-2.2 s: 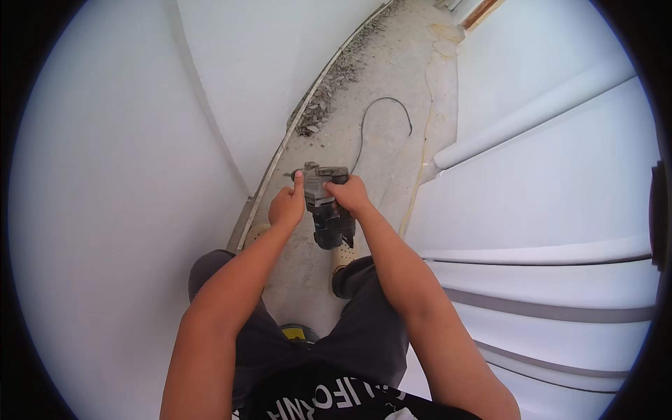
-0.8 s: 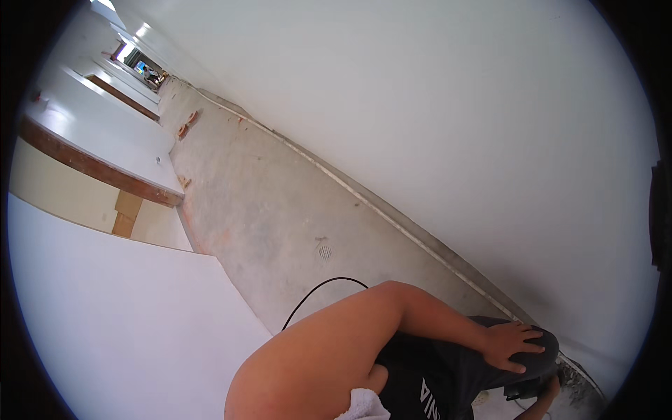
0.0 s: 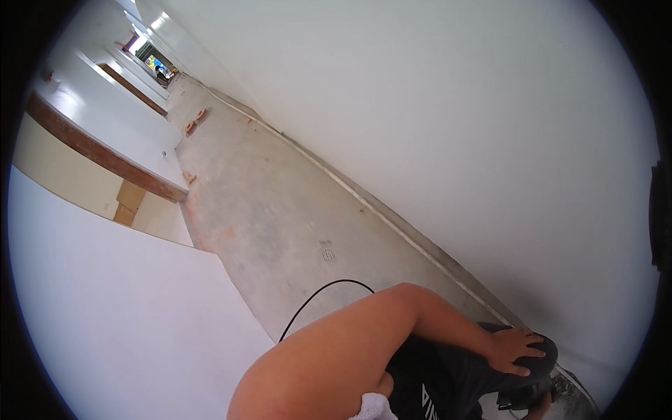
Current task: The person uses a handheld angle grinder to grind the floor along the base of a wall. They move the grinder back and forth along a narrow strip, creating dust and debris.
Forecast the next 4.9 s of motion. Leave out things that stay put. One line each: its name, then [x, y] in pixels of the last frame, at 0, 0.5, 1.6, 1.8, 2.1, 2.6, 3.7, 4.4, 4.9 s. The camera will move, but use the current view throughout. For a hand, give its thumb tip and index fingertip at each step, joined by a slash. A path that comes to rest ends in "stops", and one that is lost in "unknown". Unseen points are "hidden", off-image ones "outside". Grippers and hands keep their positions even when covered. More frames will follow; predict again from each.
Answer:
grey and black corded rotary hammer: [525, 396] [513, 398] [514, 398] [514, 398] [512, 401] [515, 400] [515, 406] [519, 400] [519, 401]
left hand: [523, 374]/[541, 353] [512, 393]/[536, 362] unknown
right hand: [548, 383]/[542, 383] [534, 390]/[530, 392] [531, 398]/[526, 397] [532, 398]/[527, 396] [530, 402]/[524, 400] [533, 397]/[527, 397] [531, 406]/[520, 410] [543, 402]/[532, 405] [544, 402]/[532, 406]

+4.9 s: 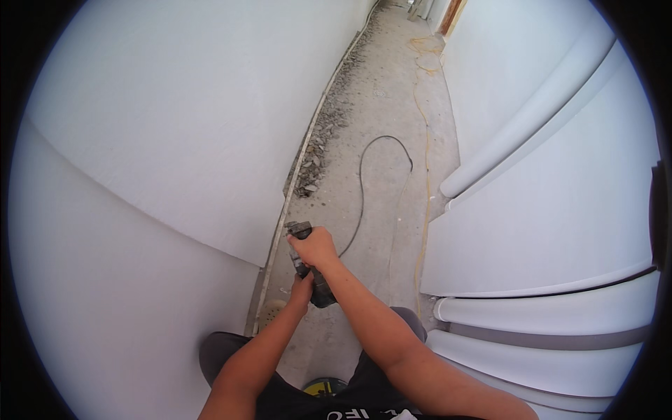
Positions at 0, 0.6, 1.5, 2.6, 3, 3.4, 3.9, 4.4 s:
grey and black corded rotary hammer: [306, 262] [301, 269] [312, 258] [322, 229] [318, 221] [314, 213] [306, 213] [307, 212]
left hand: [314, 268]/[306, 270] [312, 273]/[305, 273] [317, 265]/[315, 263] [334, 238]/[331, 230] [327, 228]/[329, 224] [322, 219]/[326, 218] [314, 215]/[321, 213] [318, 215]/[326, 214]
right hand: [289, 237]/[301, 250] [282, 246]/[297, 249] [292, 230]/[304, 246] [320, 205]/[326, 213] [313, 197]/[320, 206] [303, 191]/[311, 199] [292, 193]/[299, 204] [292, 193]/[300, 203]

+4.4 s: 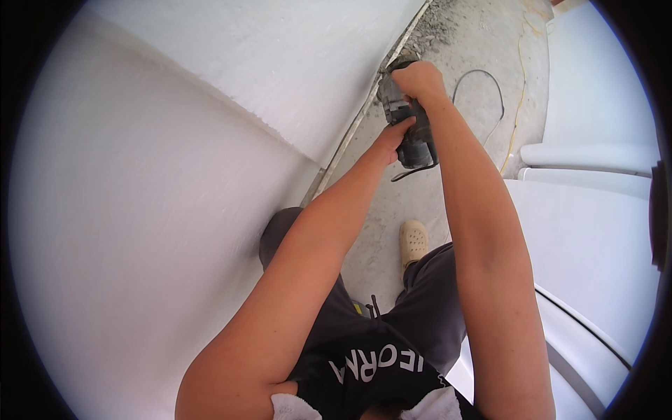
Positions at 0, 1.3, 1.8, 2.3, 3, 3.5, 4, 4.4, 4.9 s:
grey and black corded rotary hammer: [404, 108] [381, 129] [366, 135] [365, 136] [368, 134] [384, 128] [389, 117] [420, 150] [417, 142]
left hand: [414, 117]/[418, 121] [381, 141]/[383, 141] [367, 148]/[368, 147] [364, 151]/[364, 149] [371, 147]/[370, 143] [386, 149]/[385, 143] [406, 147]/[408, 143] [427, 169]/[416, 160] [425, 157]/[423, 157]
right hand: [400, 78]/[405, 93] [359, 106]/[358, 107] [341, 118]/[338, 121] [341, 118]/[341, 121] [346, 117]/[345, 121] [366, 117]/[372, 118] [387, 118]/[396, 117] [429, 129]/[430, 139] [417, 110]/[426, 131]

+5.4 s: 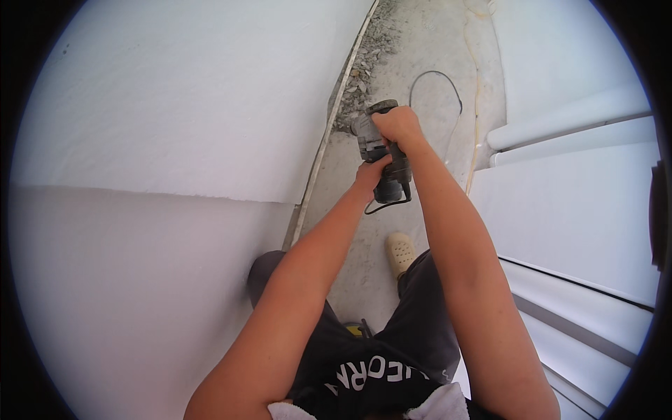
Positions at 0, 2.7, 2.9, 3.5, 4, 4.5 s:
grey and black corded rotary hammer: [381, 147] [402, 160] [395, 160] [393, 156] [390, 155] [383, 144]
left hand: [391, 157]/[391, 160] [414, 175]/[407, 167] [408, 177]/[402, 171] [406, 174]/[399, 168] [407, 169]/[401, 164] [394, 150]/[393, 153]
right hand: [376, 119]/[382, 136] [409, 134]/[410, 144] [398, 136]/[401, 146] [399, 133]/[402, 144] [387, 128]/[393, 138] [377, 115]/[382, 126]

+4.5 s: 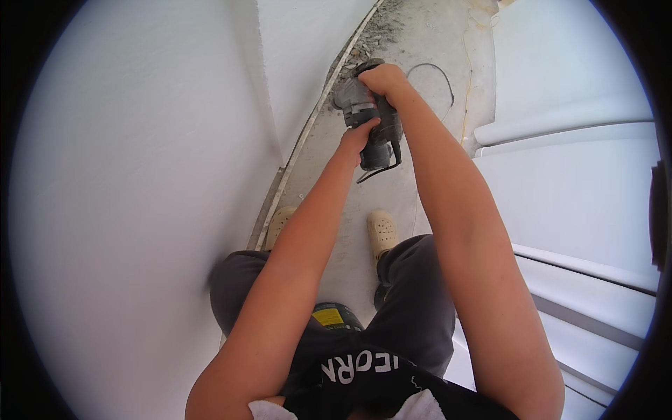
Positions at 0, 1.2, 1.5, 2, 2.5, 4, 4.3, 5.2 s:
grey and black corded rotary hammer: [369, 111] [354, 128] [346, 146] [350, 142] [342, 143] [381, 114] [377, 112] [375, 115]
left hand: [378, 119]/[378, 125] [356, 138]/[356, 136] [348, 154]/[340, 145] [356, 161]/[351, 147] [349, 163]/[347, 152] [389, 125]/[390, 129] [384, 123]/[388, 128] [383, 124]/[385, 127]
right hand: [365, 82]/[369, 92] [328, 114]/[330, 117] [317, 139]/[318, 141] [329, 136]/[332, 140] [320, 144]/[327, 146] [379, 88]/[382, 103] [372, 85]/[374, 98] [371, 88]/[374, 102]

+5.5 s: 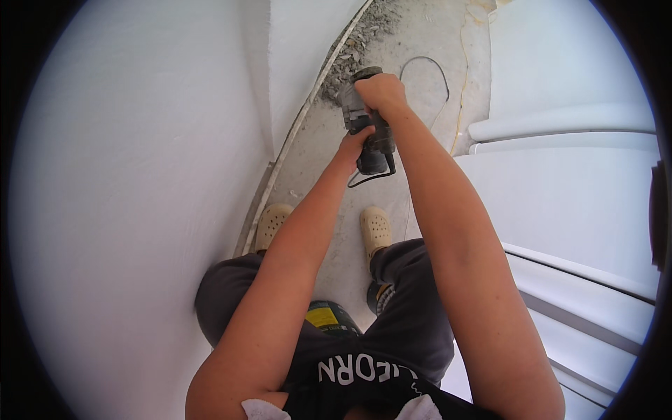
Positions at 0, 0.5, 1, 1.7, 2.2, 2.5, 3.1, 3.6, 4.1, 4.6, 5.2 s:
grey and black corded rotary hammer: [365, 118] [369, 129] [371, 141] [368, 144] [359, 139] [353, 135] [396, 131] [377, 139] [367, 133] [376, 126] [367, 119]
left hand: [372, 126]/[373, 126] [378, 140]/[375, 135] [377, 161]/[374, 151] [372, 163]/[368, 152] [360, 155]/[357, 147] [356, 144]/[356, 139] [404, 148]/[394, 137] [390, 150]/[386, 141] [379, 144]/[379, 138] [386, 138]/[384, 133] [379, 126]/[377, 124]
right hand: [364, 89]/[366, 104] [373, 101]/[375, 120] [384, 126]/[382, 139] [382, 131]/[380, 141] [374, 120]/[372, 129] [359, 110]/[360, 118] [412, 103]/[409, 110] [376, 101]/[384, 121] [366, 104]/[371, 123] [382, 95]/[381, 114] [367, 87]/[367, 103]

